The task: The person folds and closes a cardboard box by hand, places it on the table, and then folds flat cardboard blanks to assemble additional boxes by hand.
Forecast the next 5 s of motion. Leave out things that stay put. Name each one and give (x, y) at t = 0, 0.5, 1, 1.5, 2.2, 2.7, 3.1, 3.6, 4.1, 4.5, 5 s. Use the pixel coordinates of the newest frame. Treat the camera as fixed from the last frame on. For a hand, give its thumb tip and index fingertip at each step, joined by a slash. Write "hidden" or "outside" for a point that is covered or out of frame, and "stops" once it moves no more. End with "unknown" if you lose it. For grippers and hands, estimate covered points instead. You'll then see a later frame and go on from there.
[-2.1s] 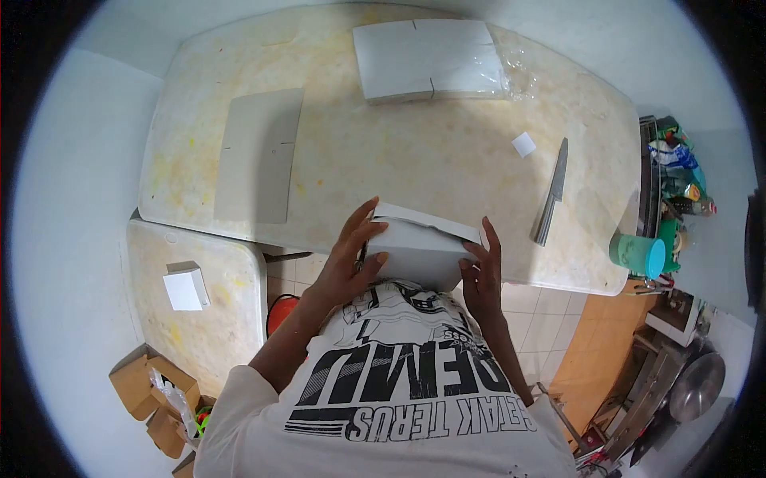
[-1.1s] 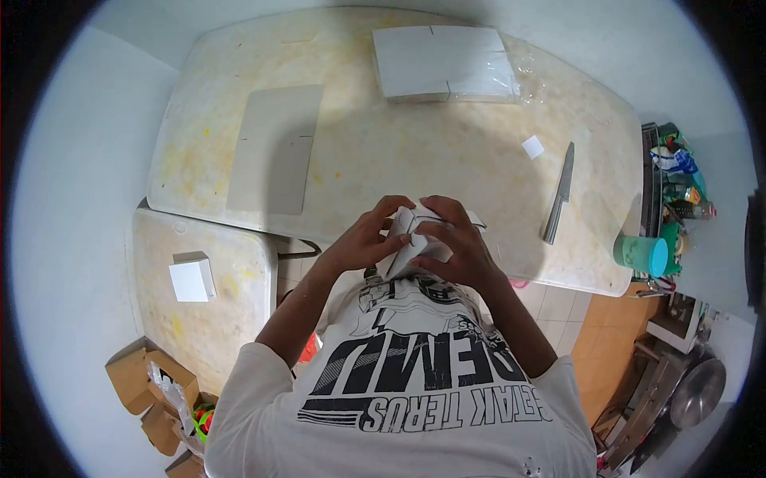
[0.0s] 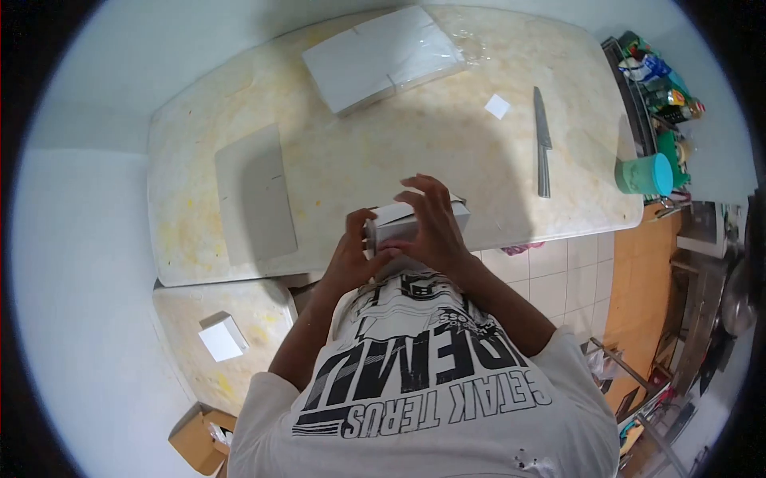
white cardboard box: (413, 229) (387, 220) (263, 297) (213, 340) (209, 347) stops
grey and white cardboard blank: (255, 194) (255, 194) (255, 194) (255, 194) (254, 198) (306, 197) (390, 205) (443, 180) (457, 175) (454, 170) (449, 161)
left hand: (391, 247)/(373, 216) (367, 245)/(355, 212) (264, 330)/(247, 318) (214, 373)/(205, 354) (233, 258)/(214, 254) (278, 245)/(275, 243) (360, 297)/(369, 279) (435, 271)/(454, 249) (470, 265)/(480, 239) (464, 257)/(477, 229) (452, 238)/(462, 211)
right hand: (390, 239)/(398, 190) (413, 229)/(411, 184) (362, 290)/(335, 268) (322, 286)/(315, 267) (262, 187)/(285, 179) (340, 214)/(345, 199) (412, 258)/(418, 249) (454, 238)/(443, 234) (490, 231)/(472, 238) (485, 225)/(468, 233) (484, 219)/(459, 229)

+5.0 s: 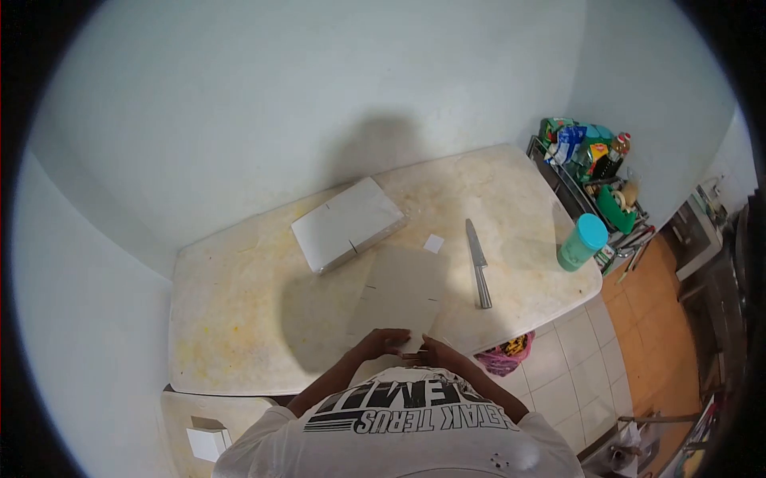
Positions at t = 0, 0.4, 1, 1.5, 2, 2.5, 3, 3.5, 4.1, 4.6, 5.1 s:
grey and white cardboard blank: (399, 299) (399, 298) (402, 297) (404, 294) (404, 292) (405, 270) (313, 279) (361, 301) (376, 290) (343, 245) (297, 322)
grey cardboard blank: hidden hidden hidden hidden hidden (410, 312) (406, 291) (413, 290) stops
left hand: (401, 355)/(407, 334) (398, 357)/(410, 338) (407, 357)/(417, 339) (409, 352)/(418, 338) (411, 348)/(419, 334) (374, 287)/(378, 288) (245, 299)/(255, 292) (357, 325)/(355, 312) (383, 313)/(383, 302) (304, 343)/(320, 326) (294, 369)/(289, 372)
right hand: (424, 335)/(408, 348) (417, 346)/(405, 355) (425, 344)/(413, 356) (431, 340)/(419, 354) (435, 335)/(415, 351) (429, 346)/(426, 350) (437, 320)/(436, 322) (372, 342)/(371, 301) (389, 326)/(387, 299) (392, 296)/(382, 289) (340, 340)/(344, 332)

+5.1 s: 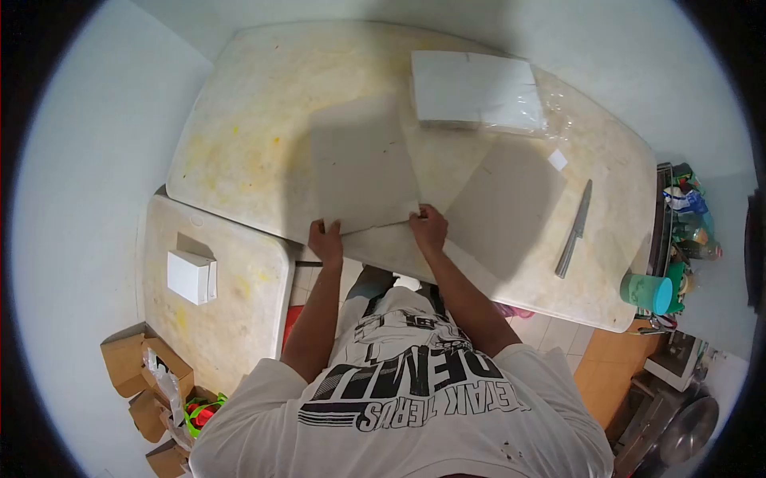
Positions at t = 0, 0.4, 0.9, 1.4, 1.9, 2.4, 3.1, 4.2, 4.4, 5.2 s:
left hand: (336, 223)/(327, 223) (354, 236)/(344, 210) (351, 240)/(346, 210) (328, 221)/(312, 202) (330, 196)/(306, 176) (341, 194)/(331, 170) (329, 195)/(344, 179) (326, 186)/(315, 163) (326, 174)/(312, 150) (334, 168)/(338, 160)
right hand: (413, 216)/(420, 208) (380, 232)/(387, 208) (375, 232)/(388, 204) (399, 222)/(415, 205) (390, 183)/(419, 162) (389, 187)/(401, 166) (394, 205)/(387, 185) (395, 192)/(419, 164) (395, 176)/(424, 156) (391, 181)/(397, 162)

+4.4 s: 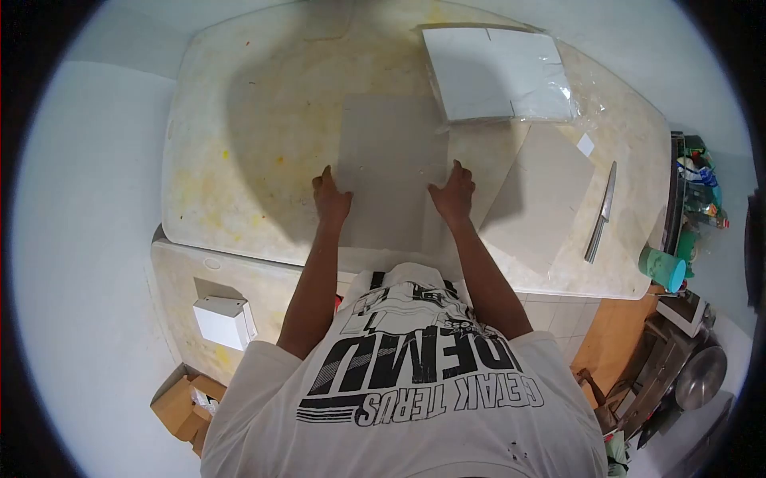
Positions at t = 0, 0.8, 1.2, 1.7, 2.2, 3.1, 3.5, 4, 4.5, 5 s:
grey and white cardboard blank: (390, 172) (396, 171) (393, 175) (394, 177) (392, 175) (392, 180) (383, 174) (365, 175) (360, 178) (356, 199)
left hand: (349, 193)/(327, 169) (360, 189)/(362, 177) (353, 192)/(367, 172) (362, 181)/(365, 161) (340, 168)/(346, 163) (352, 216)/(346, 199) (347, 180)/(333, 158) (380, 231)/(350, 189) (380, 230)/(339, 180) (376, 218)/(343, 177)
right hand: (430, 187)/(459, 161) (427, 194)/(431, 173) (422, 202)/(420, 177) (426, 186)/(426, 165) (441, 175)/(440, 166) (429, 228)/(435, 211) (421, 173)/(433, 156) (386, 141)/(387, 100) (375, 127)/(369, 108) (372, 192)/(347, 174)

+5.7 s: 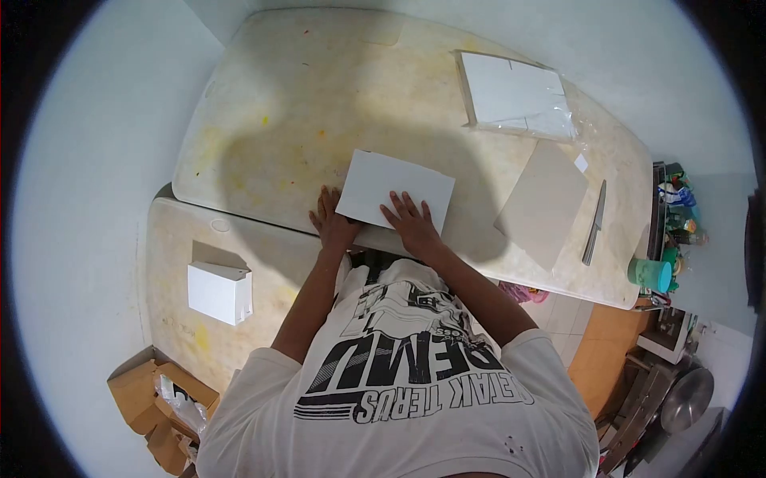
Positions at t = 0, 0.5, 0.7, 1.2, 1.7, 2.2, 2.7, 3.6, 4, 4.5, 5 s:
grey and white cardboard blank: (396, 194) (394, 208) (400, 209) (400, 212) (396, 214) (381, 200) (370, 197) (398, 200) (396, 204) (393, 200) (401, 201)
left hand: (363, 217)/(338, 189) (352, 224)/(331, 191) (344, 228)/(332, 191) (402, 208)/(405, 181) (416, 217)/(418, 184) (421, 188)/(415, 167) (333, 155)/(324, 169) (346, 165)/(349, 172) (371, 171)/(346, 176) (373, 159)/(355, 167) (392, 171)/(380, 148)
right hand: (408, 228)/(384, 207) (405, 251)/(385, 226) (407, 249)/(390, 228) (396, 253)/(388, 229) (429, 226)/(439, 219) (437, 191)/(435, 179) (409, 167)/(411, 175) (418, 164)/(424, 159) (420, 167)/(422, 159) (425, 175)/(431, 163) (421, 171)/(430, 162)

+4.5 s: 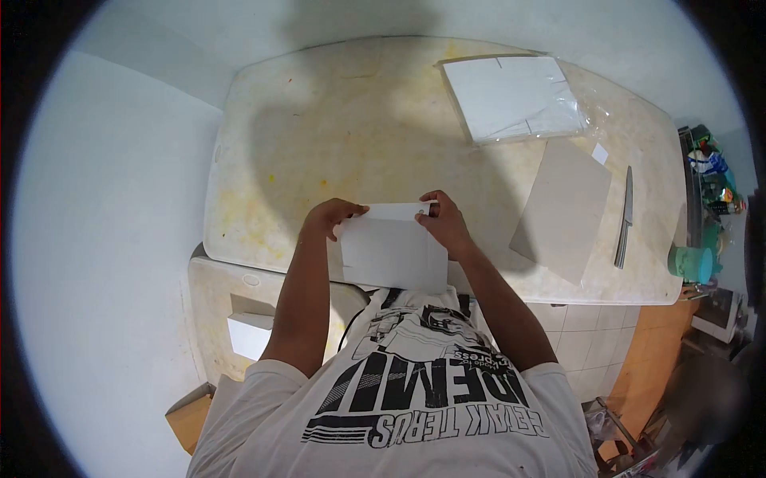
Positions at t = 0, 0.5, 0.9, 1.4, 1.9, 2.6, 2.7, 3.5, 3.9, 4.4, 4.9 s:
grey and white cardboard blank: (394, 245) (409, 239) (412, 235) (409, 237) (406, 239) (405, 239) (407, 239) (406, 239) (407, 240) (405, 243) (401, 249)
left hand: (369, 207)/(358, 214) (392, 212)/(378, 191) (409, 230)/(401, 202) (407, 231)/(404, 203) (388, 235)/(373, 211) (387, 242)/(379, 218) (387, 242)/(380, 217) (384, 241)/(379, 220) (393, 228)/(382, 206) (361, 214)/(369, 199) (363, 265)/(361, 264)
right hand: (418, 218)/(423, 202) (425, 204)/(434, 190) (408, 227)/(407, 202) (405, 234)/(411, 207) (408, 230)/(413, 202) (411, 229)/(418, 202) (411, 229)/(417, 201) (411, 227)/(416, 203) (410, 229)/(418, 203) (405, 266)/(407, 221) (425, 293)/(396, 260)

